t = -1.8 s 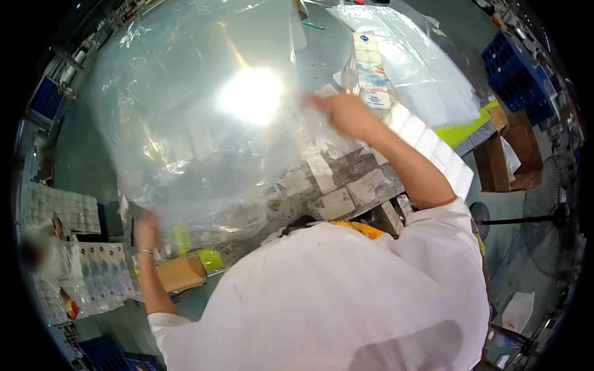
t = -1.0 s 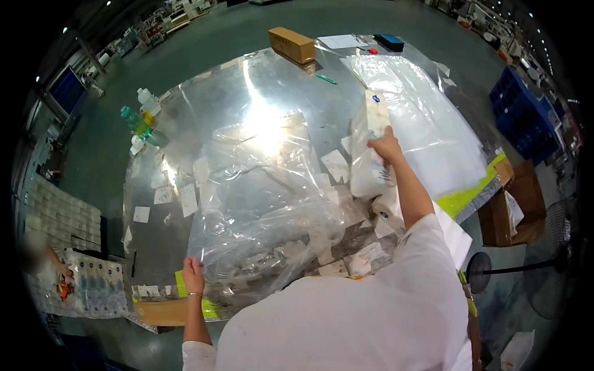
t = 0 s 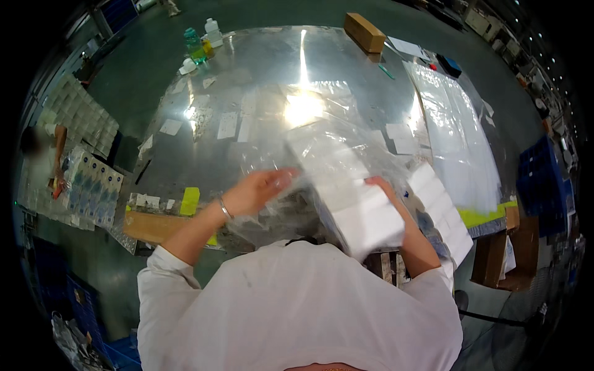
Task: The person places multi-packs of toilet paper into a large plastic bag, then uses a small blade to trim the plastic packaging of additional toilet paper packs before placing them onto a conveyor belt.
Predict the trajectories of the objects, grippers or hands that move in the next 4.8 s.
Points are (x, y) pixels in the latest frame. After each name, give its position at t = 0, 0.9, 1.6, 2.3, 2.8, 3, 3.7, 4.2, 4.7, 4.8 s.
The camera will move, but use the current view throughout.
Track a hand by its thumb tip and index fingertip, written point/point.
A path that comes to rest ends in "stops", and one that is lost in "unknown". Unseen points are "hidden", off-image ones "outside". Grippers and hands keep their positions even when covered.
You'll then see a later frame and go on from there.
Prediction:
large clear plastic bag: (306, 167) (304, 132) (294, 150) (285, 146) (285, 146) (285, 146) (298, 131) (296, 139) (301, 133) (299, 141)
toilet paper multi-pack: (346, 192) (300, 87) (304, 80) stops
toilet paper multi-pack: (439, 213) (439, 213) (439, 213) (386, 195) (363, 200) (370, 203) (334, 210) (320, 139) (309, 96) (307, 97)
left hand: (290, 182)/(298, 175) (272, 201)/(285, 203) (229, 168)/(229, 154) (359, 201)/(352, 210) (341, 191)/(353, 198) (354, 195)/(363, 202) (248, 156)/(245, 156) (290, 196)/(304, 184) (289, 193)/(303, 187) (283, 197)/(292, 194)
right hand: (367, 183)/(352, 176) (271, 104)/(276, 79) (477, 216)/(479, 215) (436, 226)/(423, 231) (380, 191)/(377, 188) (383, 192)/(382, 183) (371, 199)/(361, 200) (344, 132)/(335, 135) (299, 98)/(325, 95) (312, 119)/(327, 108)

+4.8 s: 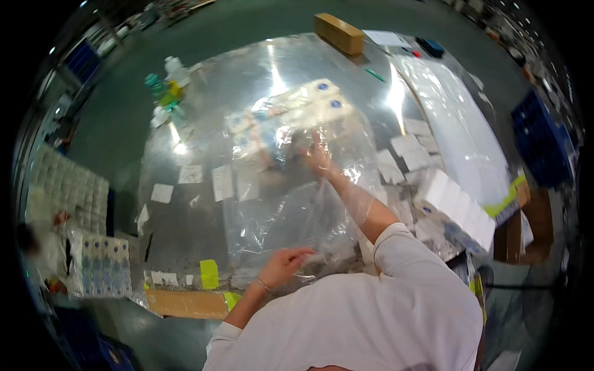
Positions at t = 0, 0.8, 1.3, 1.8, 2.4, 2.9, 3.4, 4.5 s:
large clear plastic bag: (297, 185) (279, 179) (279, 179) (279, 179) (289, 178) (307, 175) (309, 177) (291, 156)
toilet paper multi-pack: (455, 211) (433, 203) (387, 206) (415, 226) (388, 273) (348, 251) (299, 117) (280, 85)
left hand: (301, 259)/(309, 252) (335, 249)/(338, 233) (367, 216)/(371, 218) (405, 235)/(393, 209) (277, 248)/(272, 232) (299, 203)/(292, 198) (310, 220)/(316, 208) (296, 245)/(302, 236)
right hand: (304, 156)/(316, 138) (470, 214)/(471, 220) (401, 205)/(401, 199) (435, 206)/(420, 204) (439, 272)/(421, 263) (371, 243)/(350, 226) (298, 120)/(316, 112) (292, 98)/(296, 70)

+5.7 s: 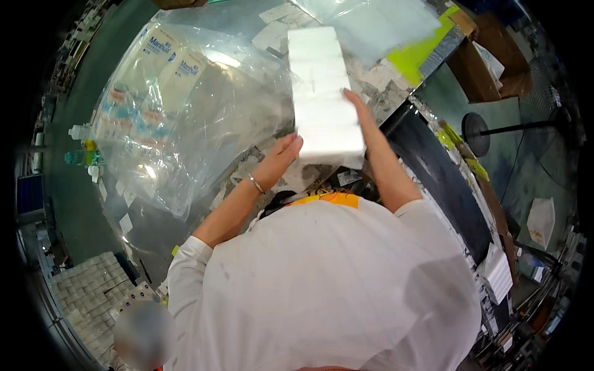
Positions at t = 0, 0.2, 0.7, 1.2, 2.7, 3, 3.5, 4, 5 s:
large clear plastic bag: (190, 116) (190, 116) (174, 119) (139, 135) (157, 118) (173, 108) (183, 129) (178, 120) (183, 119)
toilet paper multi-pack: (167, 100) (167, 100) (167, 100) (167, 100) (167, 100) (168, 103) (185, 130) (176, 117) (173, 111)
toilet paper multi-pack: (133, 82) (133, 82) (133, 82) (133, 82) (133, 82) (126, 73) (134, 93) (129, 84) (122, 82)
toilet paper multi-pack: (324, 97) (339, 93) (324, 124) (255, 162) (125, 96) (139, 87) (148, 114) (152, 99) (146, 93)
toilet paper multi-pack: (497, 275) (497, 275) (497, 275) (497, 275) (497, 275) (497, 275) (497, 275) (497, 275) (313, 78)
left hand: (300, 141)/(302, 134) (286, 134)/(298, 121) (216, 168)/(204, 162) (148, 154)/(149, 155) (147, 167)/(131, 163) (149, 138)/(139, 152) (170, 166)/(172, 176) (170, 153)/(169, 158) (290, 119)/(287, 114)
right hand: (346, 93)/(336, 97) (367, 86)/(351, 88) (397, 129)/(372, 118) (273, 150)/(258, 146) (310, 8)/(314, 12) (203, 59)/(211, 49) (242, 105)/(249, 99) (222, 91)/(224, 84) (349, 112)/(350, 117)

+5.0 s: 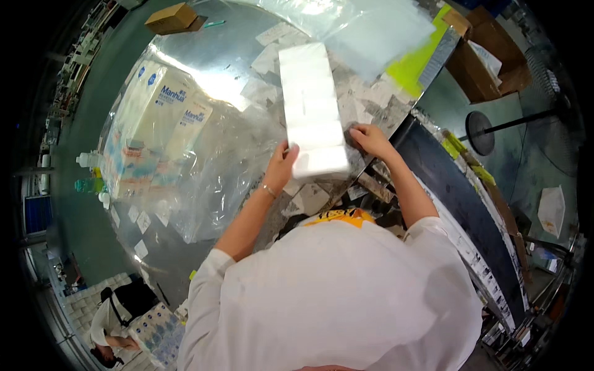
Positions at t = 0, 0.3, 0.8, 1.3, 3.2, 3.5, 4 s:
large clear plastic bag: (190, 148) (190, 148) (190, 148) (177, 158) (166, 172) (197, 155) (184, 162)
toilet paper multi-pack: (313, 109) (315, 116) (349, 135) (267, 244) (173, 166) stops
left hand: (294, 146)/(291, 140) (295, 155)/(286, 142) (270, 185)/(246, 156) (186, 178)/(193, 175) (203, 256)/(190, 247) (211, 254)/(201, 245) (128, 221)/(132, 208)
right hand: (352, 133)/(353, 137) (334, 115)/(331, 115) (414, 134)/(377, 125) (345, 193)/(324, 192) (186, 172)/(173, 153) (327, 126)/(320, 120) (241, 45)/(246, 40)

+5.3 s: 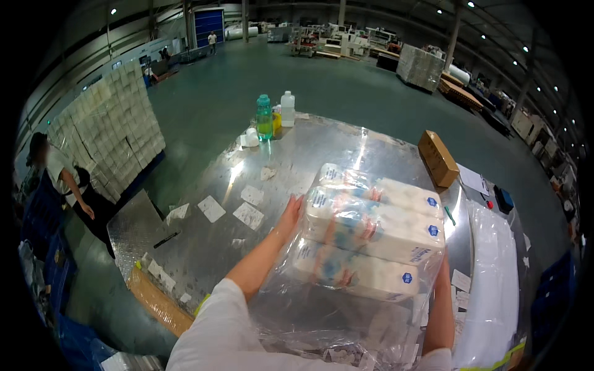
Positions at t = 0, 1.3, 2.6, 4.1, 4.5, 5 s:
large clear plastic bag: (357, 260) (349, 268) (345, 276) (360, 293) (391, 339) (411, 344)
toilet paper multi-pack: (373, 225) (376, 213) stops
left hand: (295, 198)/(311, 200) (253, 300)/(252, 299) (212, 315)/(200, 307) (237, 305)/(230, 296) (251, 301)/(245, 292) (372, 364)/(377, 353)
right hand: (442, 250)/(430, 245) (406, 348)/(405, 347) (392, 367)/outside (392, 363)/(383, 368) outside outside

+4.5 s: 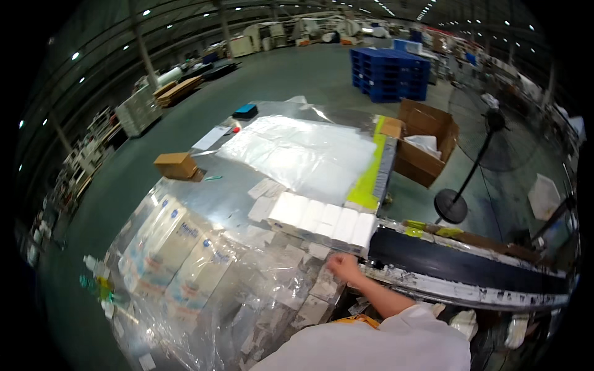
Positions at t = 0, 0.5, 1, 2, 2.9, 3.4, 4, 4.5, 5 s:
large clear plastic bag: (209, 283) (218, 271) (218, 271) (200, 281) (177, 313) (160, 316) (186, 287) (175, 281) (203, 276)
toilet paper multi-pack: (141, 232) (141, 232) (141, 232) (141, 232) (141, 232) (141, 232) (141, 232) (141, 232) (156, 230)
toilet paper multi-pack: (200, 280) (200, 280) (200, 280) (200, 280) (200, 280) (200, 280) (200, 280) (200, 280) (215, 289)
toilet paper multi-pack: (322, 223) (314, 226) (299, 241) (300, 299) (239, 291) (188, 271) (176, 263) (180, 260) (192, 261)
left hand: (218, 361)/(209, 362) (290, 290)/(284, 283) (284, 266)/(294, 266) (226, 325)/(212, 317) (204, 338)/(202, 340) (204, 340)/(201, 339) (221, 353)/(221, 351) (171, 317)/(151, 321) (194, 310)/(192, 316)
right hand: (331, 261)/(329, 264) (332, 243)/(342, 244) (322, 242)/(318, 244) (354, 267)/(342, 278) (259, 275)/(258, 267) (181, 281)/(187, 261) (208, 277)/(196, 257) (287, 262)/(285, 264) (247, 252)/(243, 246)

